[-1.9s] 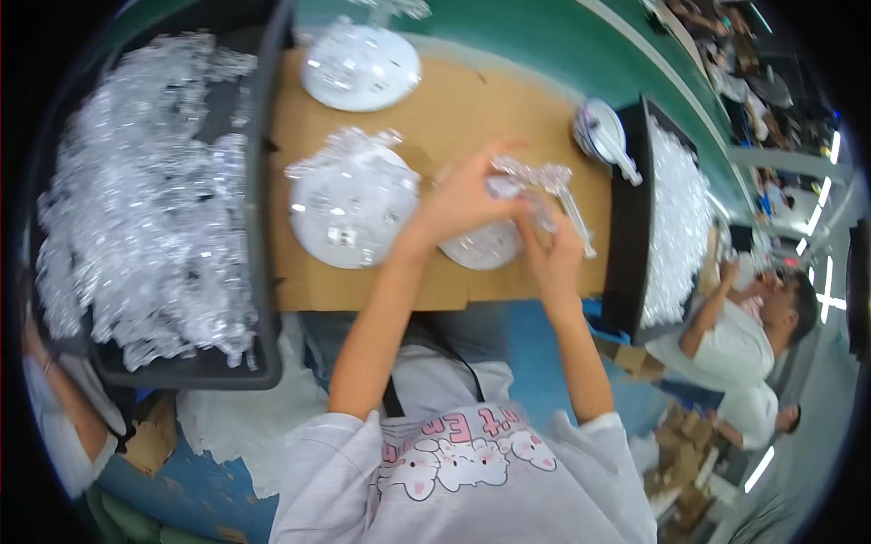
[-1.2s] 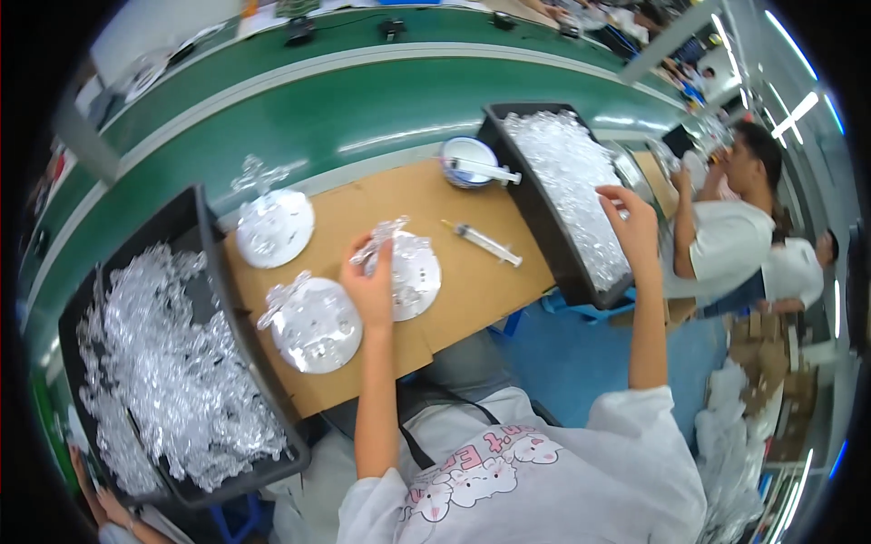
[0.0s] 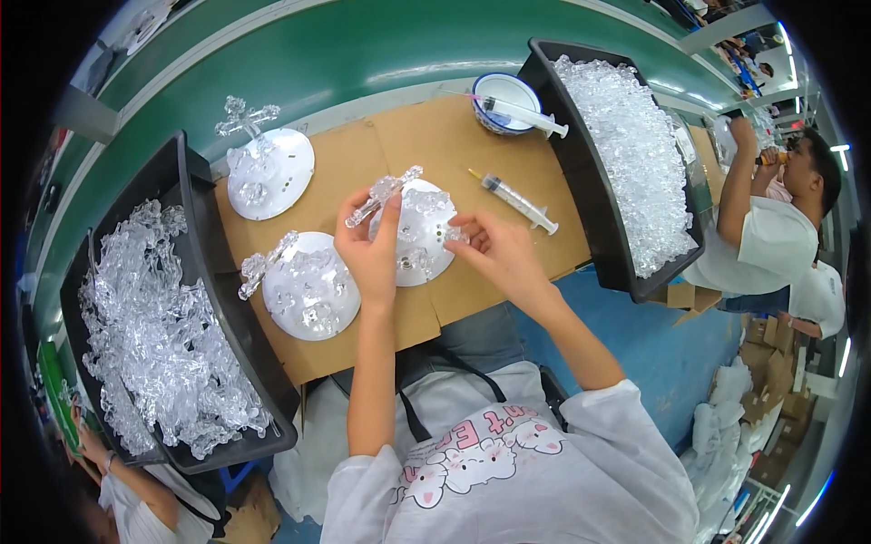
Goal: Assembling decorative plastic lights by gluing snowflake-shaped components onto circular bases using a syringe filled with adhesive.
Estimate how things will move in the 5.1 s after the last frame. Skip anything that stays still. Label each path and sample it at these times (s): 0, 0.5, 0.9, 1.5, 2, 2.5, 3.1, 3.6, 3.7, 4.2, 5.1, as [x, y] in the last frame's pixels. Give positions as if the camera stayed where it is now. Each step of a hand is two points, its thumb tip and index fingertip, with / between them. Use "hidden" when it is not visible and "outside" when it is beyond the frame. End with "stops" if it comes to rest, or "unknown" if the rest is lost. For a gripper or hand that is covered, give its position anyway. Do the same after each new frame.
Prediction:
syringe with yellow needle: [517, 201] [517, 201] [517, 201] [503, 257] [488, 265] [488, 261] [488, 265] [489, 267] [490, 267] [493, 245] [476, 243]
clear cross light on round white base: [415, 231] [413, 233] [408, 230] [395, 233] [392, 235] [392, 234] [393, 234] [393, 234] [393, 234] [406, 227] [425, 218]
small clear plastic ornament: [453, 234] [444, 219] [438, 233] [420, 237] [417, 243] [416, 243] [416, 242] [416, 241] [417, 241] hidden hidden
left hand: [395, 198]/[380, 189] [406, 200]/[388, 181] [395, 239]/[346, 216] [418, 263]/[423, 248] [414, 265]/[418, 263] [413, 267]/[419, 259] [412, 268]/[419, 255] [413, 268]/[419, 256] [413, 269]/[420, 256] [424, 277]/[424, 248] [400, 228]/[412, 200]
right hand: [449, 247]/[459, 232] [437, 233]/[447, 215] [505, 225]/[518, 199] [517, 272]/[513, 253] [503, 278]/[498, 264] [503, 275]/[500, 263] [503, 279]/[502, 265] [507, 282]/[504, 268] [507, 281]/[504, 269] [510, 262]/[508, 247] [494, 257]/[492, 244]

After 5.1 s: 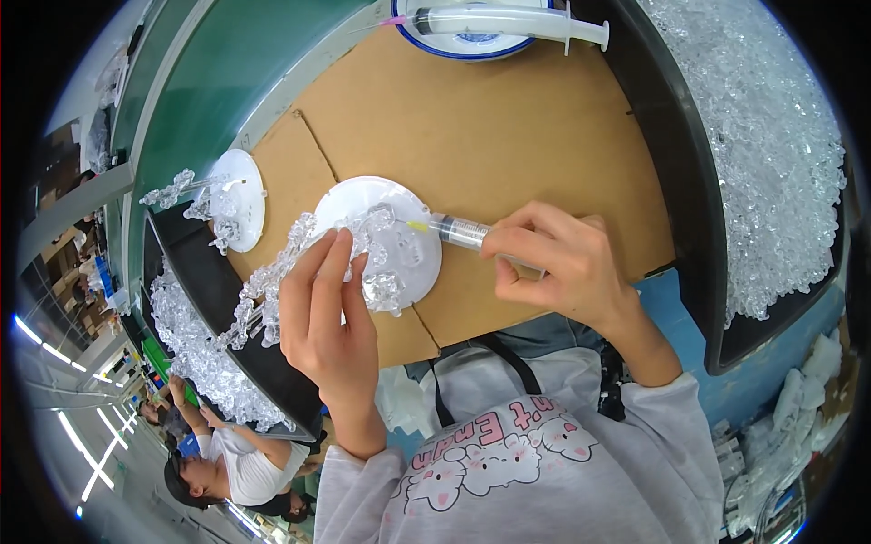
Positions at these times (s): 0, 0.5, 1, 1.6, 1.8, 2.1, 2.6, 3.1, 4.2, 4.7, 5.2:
syringe with yellow needle: [483, 239] [485, 240] [487, 237] [545, 237] [570, 250] [593, 259] [580, 251] [578, 250] [512, 186] stops
clear cross light on round white base: [377, 242] [377, 242] [379, 239] [376, 257] [377, 256] [371, 271] [292, 166] outside [41, 224] stops
clear cross light on round white base: [269, 314] [269, 314] [269, 314] [269, 314] [269, 314] [269, 314] [269, 314] [269, 314] [284, 336] [292, 332] [303, 320]
left hand: [351, 260]/[343, 233] [352, 259]/[347, 233] [352, 256]/[349, 229] [357, 246]/[350, 224] [359, 241]/[357, 222] [353, 258]/[318, 210] [248, 114]/[243, 100] outside [265, 304]/[253, 290] [266, 303]/[250, 300] [265, 302]/[252, 302]
right hand: [512, 257]/[497, 250] [512, 260]/[503, 254] [515, 259]/[507, 253] [560, 250]/[566, 215] [577, 261]/[593, 218] [594, 270]/[617, 228] [585, 261]/[603, 218] [583, 256]/[604, 217] [312, 305]/[294, 275] [309, 302]/[296, 281] [313, 292]/[300, 280]

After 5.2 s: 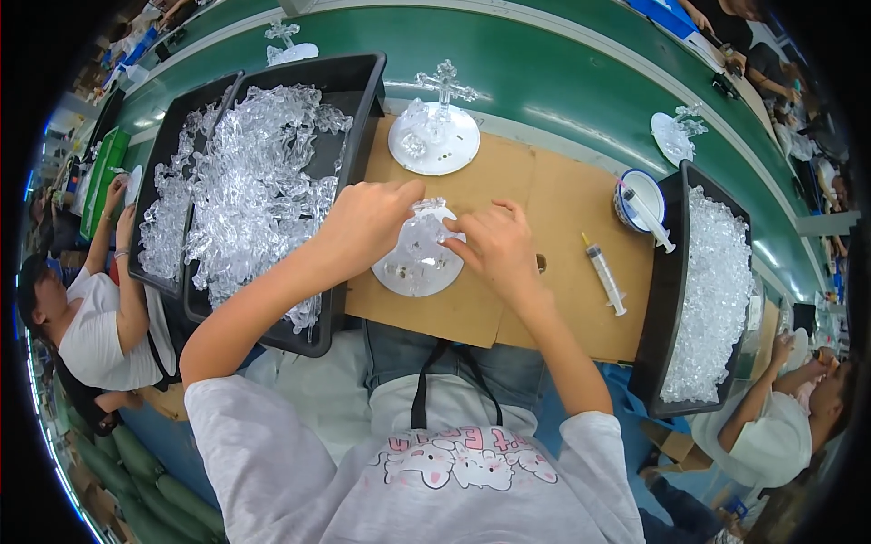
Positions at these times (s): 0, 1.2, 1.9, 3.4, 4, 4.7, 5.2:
syringe with yellow needle: [604, 276] [601, 268] [608, 283] [561, 244] [586, 248] [610, 270] [616, 270]
clear cross light on round white base: [418, 252] [430, 240] [481, 216] [481, 216] [496, 209] [566, 112] [601, 101]
clear cross light on round white base: [291, 52] [291, 52] [386, 61] [415, 246] stops
left hand: [410, 212]/[406, 201] [422, 213]/[442, 180] [383, 30]/[400, 6] [446, 191]/[479, 151] [478, 172]/[483, 153] [557, 75]/[558, 62] [422, 53]/[427, 36]
right hand: [447, 241]/[453, 226] [579, 283]/[591, 256] [607, 303]/[615, 284] [564, 265]/[562, 249] [584, 273]/[585, 257] [603, 285]/[616, 268] [620, 301]/[639, 282]

